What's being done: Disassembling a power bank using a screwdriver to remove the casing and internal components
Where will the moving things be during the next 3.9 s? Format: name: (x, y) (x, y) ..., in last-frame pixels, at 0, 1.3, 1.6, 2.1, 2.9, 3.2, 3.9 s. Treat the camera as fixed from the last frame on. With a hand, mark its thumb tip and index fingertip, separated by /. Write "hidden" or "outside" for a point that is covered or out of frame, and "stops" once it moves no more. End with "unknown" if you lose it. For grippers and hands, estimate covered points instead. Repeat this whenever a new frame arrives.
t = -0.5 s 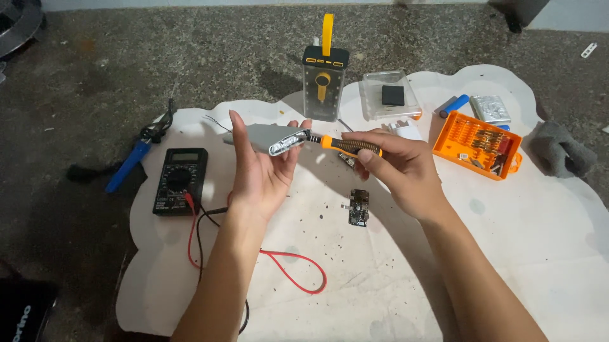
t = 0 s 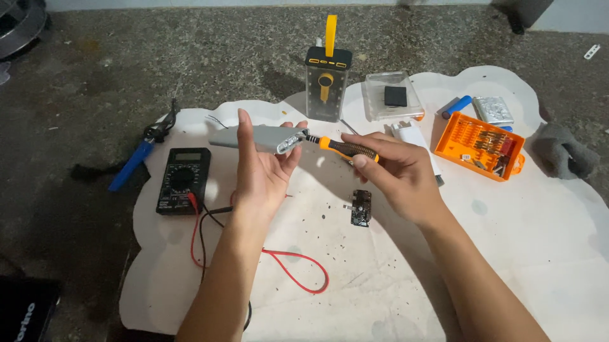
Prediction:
silver power bank casing: (259, 139) (259, 142) (259, 142) (265, 142) (277, 143) (280, 141) (296, 135)
orange and black screwdriver: (341, 147) (340, 152) (341, 152) (342, 163) (352, 164) (356, 163) (378, 147)
left hand: (233, 110)/(280, 125) (262, 114)/(273, 136) (266, 115)/(274, 136) (268, 113)/(278, 134) (261, 116)/(288, 130) (245, 114)/(294, 121) (328, 170)/(324, 127)
right hand: (355, 160)/(348, 137) (357, 156)/(345, 147) (358, 154)/(345, 145) (344, 162)/(334, 159) (342, 164)/(332, 152) (346, 162)/(335, 150) (367, 140)/(367, 138)

